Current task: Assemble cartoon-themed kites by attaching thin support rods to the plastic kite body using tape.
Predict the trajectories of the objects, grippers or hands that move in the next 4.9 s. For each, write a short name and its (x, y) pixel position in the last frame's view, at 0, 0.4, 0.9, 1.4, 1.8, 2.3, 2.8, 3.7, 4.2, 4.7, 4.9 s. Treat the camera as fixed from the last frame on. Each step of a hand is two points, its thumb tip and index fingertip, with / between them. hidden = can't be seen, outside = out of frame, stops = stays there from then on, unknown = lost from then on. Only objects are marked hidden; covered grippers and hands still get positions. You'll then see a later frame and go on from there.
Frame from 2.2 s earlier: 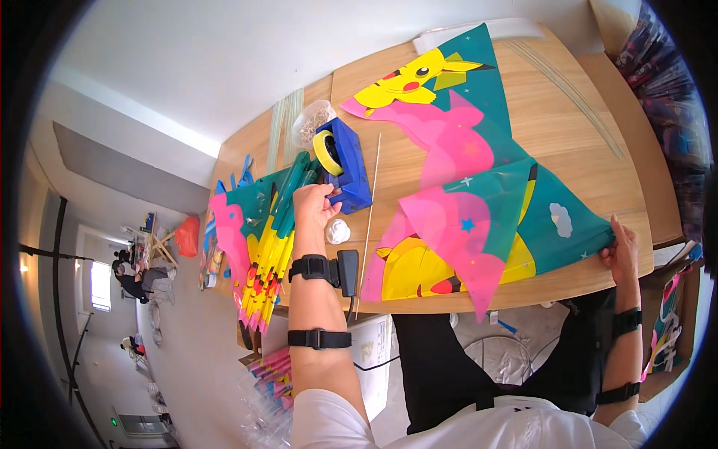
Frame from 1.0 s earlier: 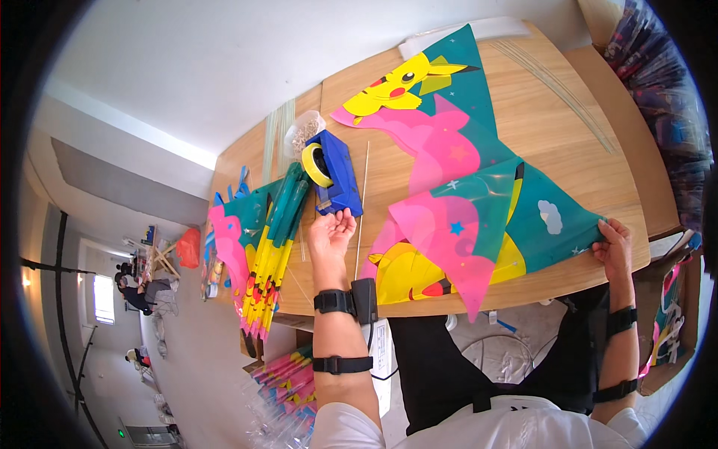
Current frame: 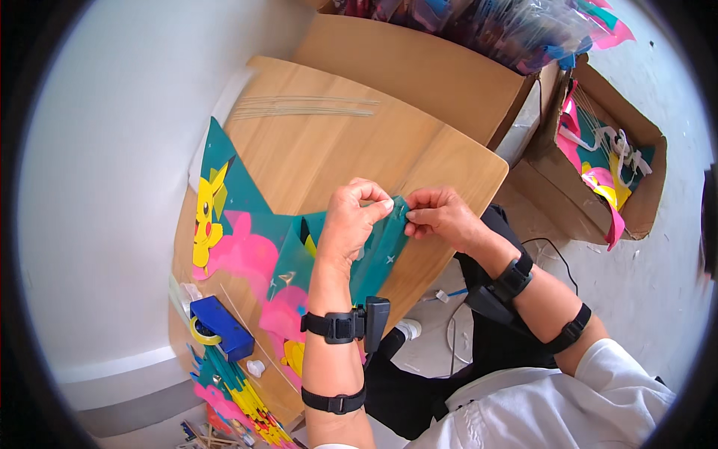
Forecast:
Pikachu kite sheet: (314, 275) (315, 268) (316, 266) (352, 261) (356, 260) (360, 259) (362, 257) (328, 273) (341, 278) (332, 273) (334, 277)
left hand: (391, 207)/(387, 206) (396, 200)/(392, 199) (386, 181)/(386, 178) (396, 203)/(398, 200) (402, 210)/(401, 203) (408, 209)/(401, 201) (405, 198)/(399, 201) (404, 208)/(393, 191) (446, 262)/(433, 225) (421, 230)/(415, 225) (420, 233)/(414, 230)
right hand: (410, 214)/(399, 213) (408, 214)/(401, 216) (405, 208)/(407, 219) (406, 204)/(407, 212) (407, 209)/(409, 211) (407, 207)/(413, 212) (412, 200)/(412, 207) (413, 206)/(401, 218) (424, 210)/(416, 222) (428, 229)/(420, 230) (437, 212)/(431, 217)

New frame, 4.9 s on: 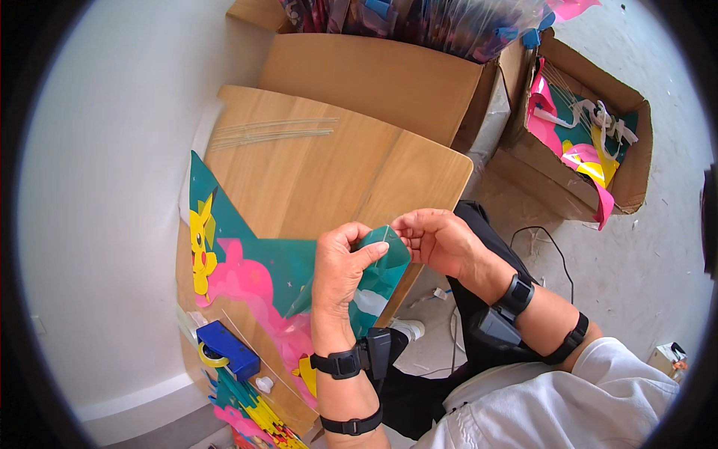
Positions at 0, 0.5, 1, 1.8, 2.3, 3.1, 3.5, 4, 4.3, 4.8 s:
Pikachu kite sheet: (309, 297) (315, 297) (317, 300) (319, 300) (311, 304) (320, 313) (277, 288) (194, 436) (222, 422) (232, 416)
left hand: (386, 246)/(379, 244) (393, 248)/(384, 245) (392, 247)/(385, 244) (392, 241)/(387, 242) (386, 244)/(382, 244) (374, 355)/(348, 349) (304, 369)/(298, 367) outside (245, 437)/(235, 432) (258, 402)/(254, 403)
right hand: (401, 223)/(395, 228) (392, 213)/(403, 230) (393, 215)/(404, 236) (392, 226)/(406, 229) (399, 211)/(395, 230) (417, 250)/(420, 248) (393, 225)/(375, 245) (373, 275)/(375, 278) (372, 288)/(375, 291) (375, 287)/(378, 291)

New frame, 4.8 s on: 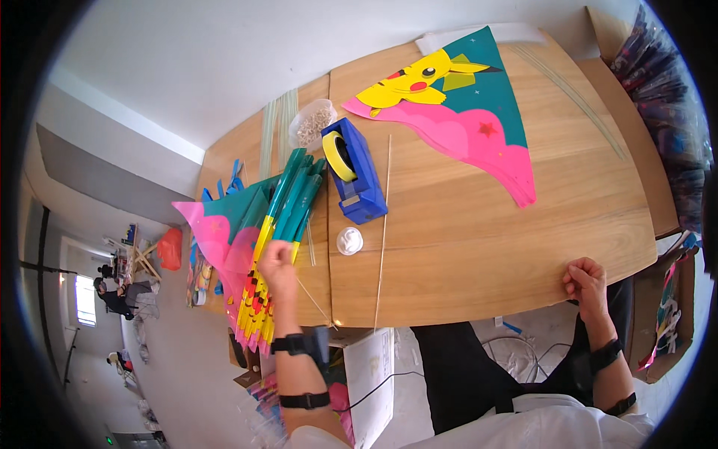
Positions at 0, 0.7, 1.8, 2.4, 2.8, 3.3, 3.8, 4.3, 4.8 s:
Pikachu kite sheet: (454, 103) (454, 103) (491, 88) (542, 204) (554, 215) (540, 219) (539, 219) (532, 244) (541, 240)
left hand: (294, 247)/(289, 243) (423, 202)/(418, 202) (542, 147)/(540, 149) (564, 345)/(578, 334) (575, 326)/(567, 328) (548, 220)/(542, 213) (555, 294)/(562, 273) (509, 147)/(500, 150) (512, 112)/(509, 95)
right hand: (574, 266)/(573, 270) (561, 277)/(560, 281) (569, 197)/(534, 205) (584, 310)/(572, 320) (587, 326)/(581, 336) (570, 330)/(571, 320) (578, 302)/(581, 288) (558, 342)/(556, 341) (556, 346)/(555, 344)

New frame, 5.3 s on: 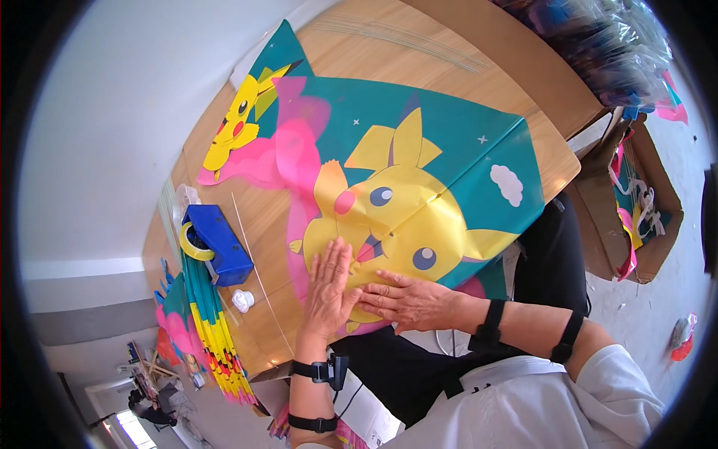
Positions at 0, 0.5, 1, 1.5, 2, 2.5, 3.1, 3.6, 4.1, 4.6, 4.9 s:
Pikachu kite sheet: (404, 208) (409, 212) (417, 201) (416, 189) (396, 197) stops
thin support rod: hidden hidden hidden hidden hidden (410, 35) (393, 42) (390, 202) (458, 186) stops
left hand: (362, 285)/(344, 244) (381, 236)/(362, 191) (459, 190)/(445, 137) (502, 126)/(496, 88) (423, 239)/(394, 197) (390, 261)/(357, 227) (387, 256)/(356, 222) (392, 251)/(395, 241) (375, 264)/(379, 253) (374, 252)/(380, 240) (375, 251)/(381, 239)
right hand: (397, 336)/(363, 305) (416, 318)/(402, 276) (465, 241)/(484, 188) (476, 214)/(507, 168) (473, 207)/(483, 148) (477, 77)/(483, 73) (466, 103)/(468, 105) (435, 293)/(441, 292) (476, 199)/(482, 170) (473, 183)/(483, 150) (474, 181)/(485, 149)

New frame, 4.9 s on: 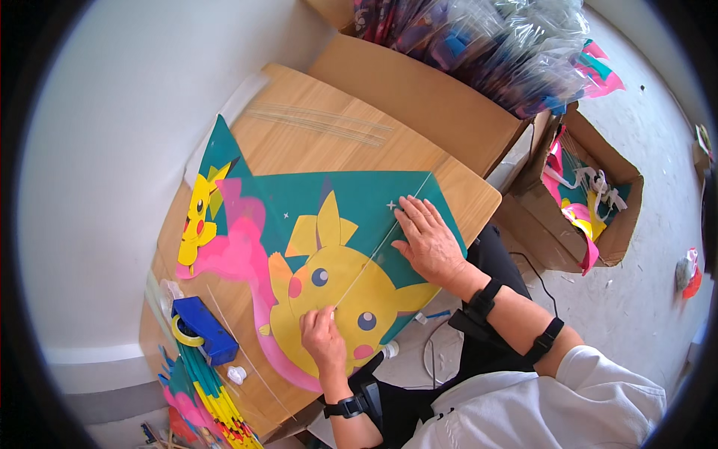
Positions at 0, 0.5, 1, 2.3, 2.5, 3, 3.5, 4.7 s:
thin support rod: (378, 250) (372, 254) (374, 255) (367, 264) stops
long pale stick: (247, 357) (247, 357) (247, 357) (247, 357) (256, 356) (285, 414) (292, 412) (260, 361)
long strip of clear tape: hidden hidden hidden hidden hidden hidden (214, 346) (302, 414)
left hand: (330, 318)/(332, 308) (367, 265)/(359, 255) (366, 270)/(360, 262) (273, 374)/(267, 379) (295, 374)/(293, 378) (226, 374)/(223, 368) (212, 346)/(213, 350) outside

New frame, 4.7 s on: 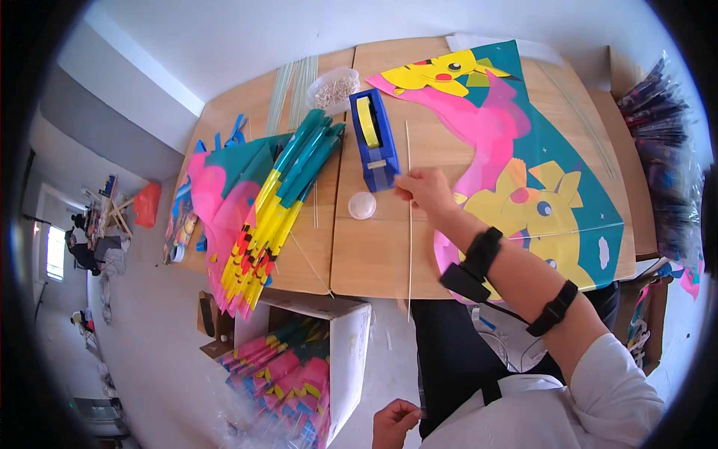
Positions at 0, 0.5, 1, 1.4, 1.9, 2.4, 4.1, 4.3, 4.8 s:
long strip of clear tape: (395, 303) (392, 293) (386, 289) (389, 292) (522, 274) (562, 240) (553, 238) stops
left hand: (415, 412)/(416, 415) (406, 412)/(406, 415) (403, 411)/(403, 413) (391, 413)/(393, 413) (394, 368)/(393, 367) (439, 258)/(438, 258) (459, 246)/(456, 244) stops
right hand: (402, 189)/(406, 196) (386, 181)/(393, 188) (379, 175)/(386, 183) (385, 184)/(390, 185) (594, 211)/(598, 215) (619, 231)/(620, 236) (618, 226)/(620, 229) stops

